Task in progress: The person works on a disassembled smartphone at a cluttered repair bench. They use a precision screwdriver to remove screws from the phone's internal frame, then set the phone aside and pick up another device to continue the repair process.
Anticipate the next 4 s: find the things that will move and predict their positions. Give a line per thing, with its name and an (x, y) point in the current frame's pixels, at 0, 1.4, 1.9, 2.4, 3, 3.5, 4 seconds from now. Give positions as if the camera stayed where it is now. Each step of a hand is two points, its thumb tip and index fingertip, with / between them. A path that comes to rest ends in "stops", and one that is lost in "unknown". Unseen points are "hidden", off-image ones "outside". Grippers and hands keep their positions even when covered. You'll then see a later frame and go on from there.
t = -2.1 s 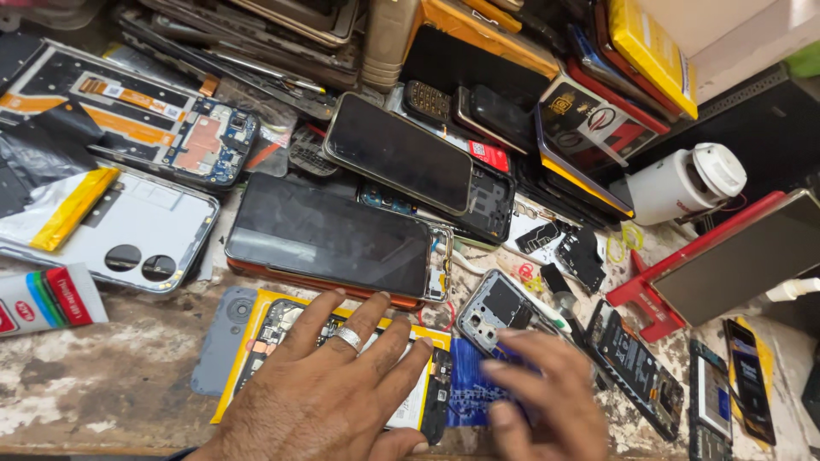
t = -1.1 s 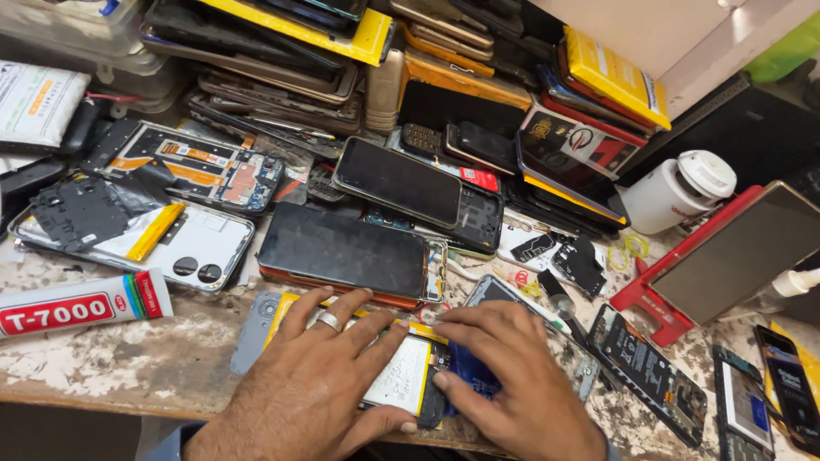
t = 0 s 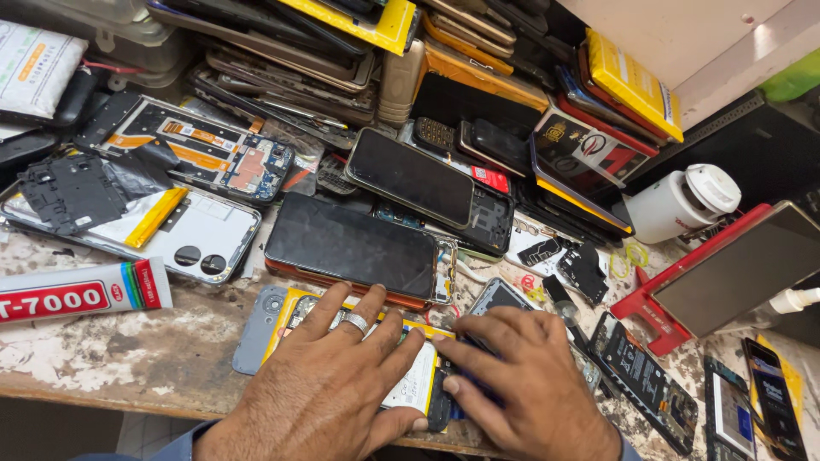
left hand: (412, 426)/(410, 334) (405, 414)/(398, 318) (405, 408)/(402, 311) (401, 410)/(397, 320) (403, 412)/(399, 319) (414, 409)/(413, 314) (406, 413)/(402, 326)
right hand: (452, 386)/(443, 342) (461, 358)/(444, 329) (468, 363)/(441, 338) (459, 365)/(438, 333) (475, 365)/(469, 331) (441, 329)/(440, 318) (440, 331)/(442, 322)

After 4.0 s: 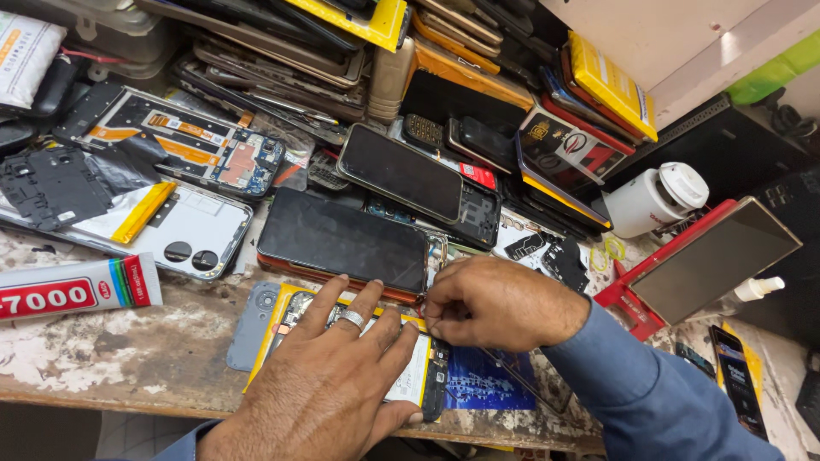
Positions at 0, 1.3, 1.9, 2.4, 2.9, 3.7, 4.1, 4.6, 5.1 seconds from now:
grey phone inner frame: (519, 359) (519, 359) (519, 359) (531, 341) (352, 354) (289, 391) (257, 409) (214, 440) (193, 452)
left hand: (408, 419)/(401, 331) (409, 415)/(405, 325) (413, 419)/(404, 293) (315, 415)/(277, 307) (299, 408)/(286, 304) (313, 377)/(336, 283) (312, 361)/(328, 280) (300, 367)/(317, 299) (296, 378)/(320, 292)
right hand: (439, 335)/(440, 326) (436, 331)/(438, 317) (518, 374)/(535, 299) (530, 391)/(551, 323) (418, 394)/(412, 342) (387, 388)/(367, 359) (391, 376)/(369, 347) (384, 379)/(359, 349) (376, 392)/(359, 350)

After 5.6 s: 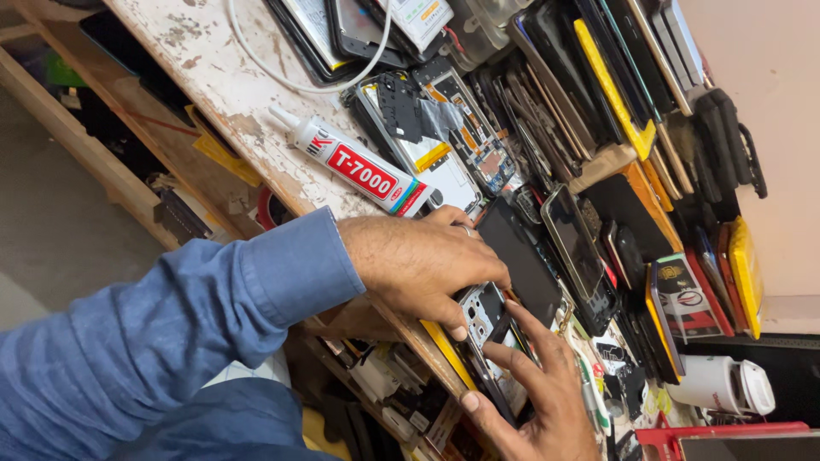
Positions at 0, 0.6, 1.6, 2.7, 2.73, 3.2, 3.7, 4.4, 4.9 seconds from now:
opened smartphone with white battery: (496, 352) (489, 351) (484, 348) (484, 345) (484, 344) (490, 355) (480, 357) (477, 349) (482, 356)
grey phone inner frame: (498, 346) (490, 346) (485, 343) (485, 342) (484, 341) (491, 351) (481, 354) (477, 347) (481, 353)
left hand: (451, 341)/(493, 291) (432, 325)/(487, 288) (438, 317)/(486, 287) (439, 315)/(489, 284) (438, 316)/(489, 283) (436, 325)/(488, 284) (421, 327)/(481, 279) (419, 331)/(479, 281) (435, 338)/(487, 284)
right hand: (470, 397)/(485, 351) (447, 398)/(470, 351) (439, 386)/(473, 351) (437, 387)/(471, 359) (434, 385)/(470, 358) (468, 403)/(507, 364) (472, 420)/(517, 367) (482, 417)/(525, 359) (476, 424)/(521, 353)

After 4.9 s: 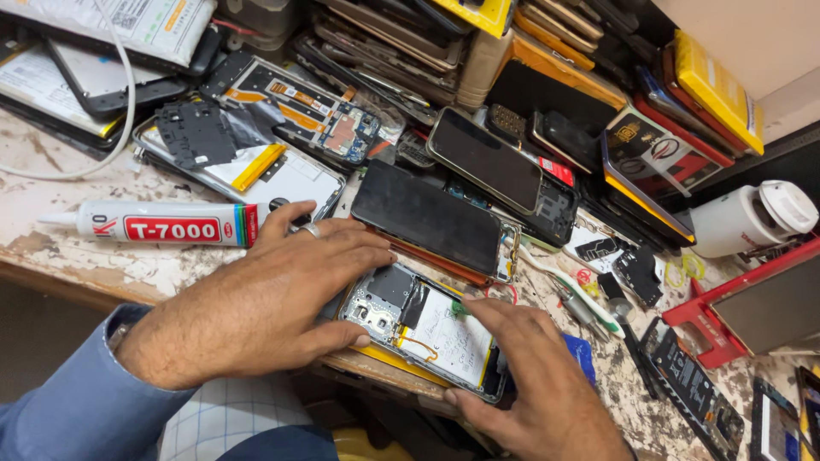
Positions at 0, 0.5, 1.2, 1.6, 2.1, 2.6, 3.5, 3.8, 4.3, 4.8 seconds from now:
opened smartphone with white battery: (425, 330) (437, 323) (444, 296) (462, 269) (460, 253) (438, 275) (385, 303) (364, 328) (389, 386) (426, 392)
grey phone inner frame: (425, 328) (437, 320) (450, 293) (466, 266) (464, 250) (441, 271) (382, 296) (362, 321) (389, 380) (426, 389)
left hand: (358, 339)/(388, 257) (331, 330)/(323, 271) (455, 357)/(429, 256) (459, 337)/(432, 226) (452, 317)/(431, 204) (425, 290)/(425, 211) (371, 310)/(406, 246) (352, 350)/(387, 274) (395, 376)/(422, 316) (409, 396)/(444, 348)
right hand: (460, 398)/(475, 304) (462, 390)/(486, 292) (479, 373)/(497, 303) (504, 320)/(493, 277) (502, 292)/(506, 261) (484, 356)/(492, 317) (466, 361)/(456, 353) (441, 365)/(443, 357) (440, 367)/(440, 369) (483, 361)/(463, 353)

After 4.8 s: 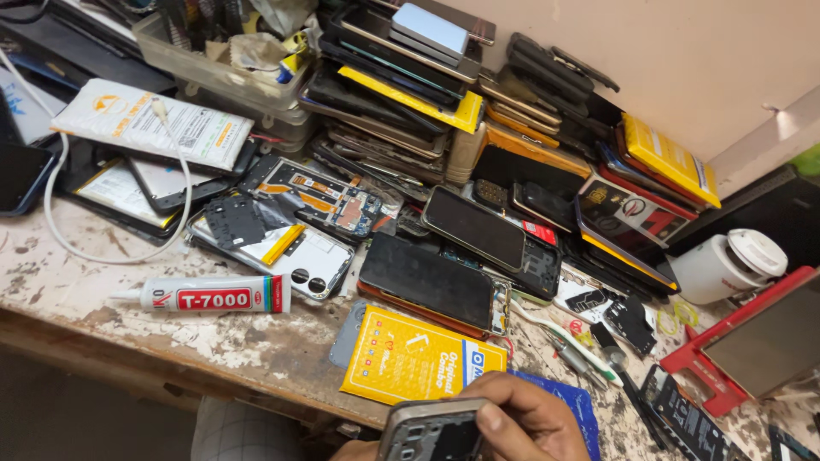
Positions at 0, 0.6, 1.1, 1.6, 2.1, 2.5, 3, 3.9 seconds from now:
opened smartphone with white battery: (433, 446) (460, 455) outside (488, 449) (488, 440) (474, 442) (454, 448) (409, 405)
grey phone inner frame: (433, 442) (460, 455) outside (492, 446) (491, 437) (478, 440) (459, 444) (410, 398)
left hand: (416, 448)/(448, 401) outside/(472, 448) outside/(448, 450) outside/(423, 447) outside/(407, 425) outside/(406, 444) outside/(404, 441) outside/(394, 402)
right hand: (485, 412)/(466, 405) (481, 439)/(471, 436) (549, 412)/(525, 409) (591, 392)/(563, 386) (593, 372)/(561, 365) (568, 364)/(545, 361) (526, 361)/(509, 361) (443, 430)/(437, 399)

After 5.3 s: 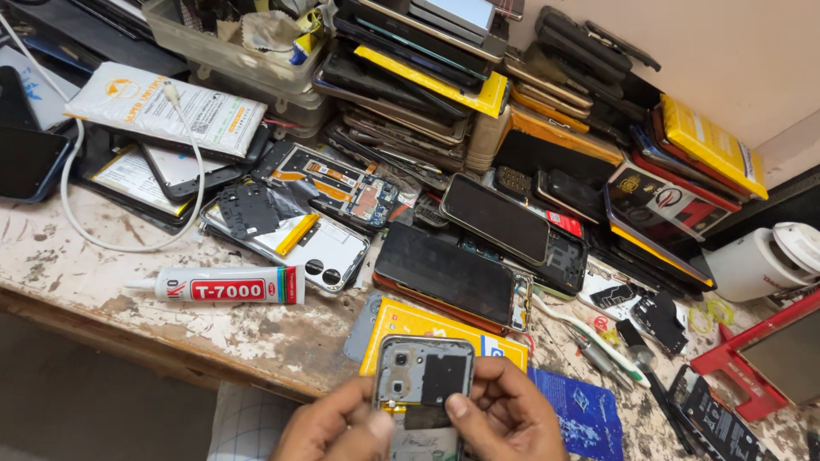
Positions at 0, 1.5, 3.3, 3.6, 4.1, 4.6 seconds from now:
opened smartphone with white battery: (423, 423) (399, 415) (393, 369) (516, 380) (502, 395) (485, 389)
grey phone inner frame: (423, 412) (400, 405) (390, 360) (512, 371) (495, 392) (479, 385)
left hand: (384, 416)/(396, 380) (342, 434)/(355, 416) (339, 407)/(343, 385) (421, 417)/(438, 388) (452, 428)/(458, 421) (381, 402)/(391, 392)
right hand: (454, 400)/(458, 370) (464, 407)/(458, 394) (476, 448)/(475, 418) (624, 430)/(603, 402) (590, 402)/(577, 386) (556, 389)/(556, 373)

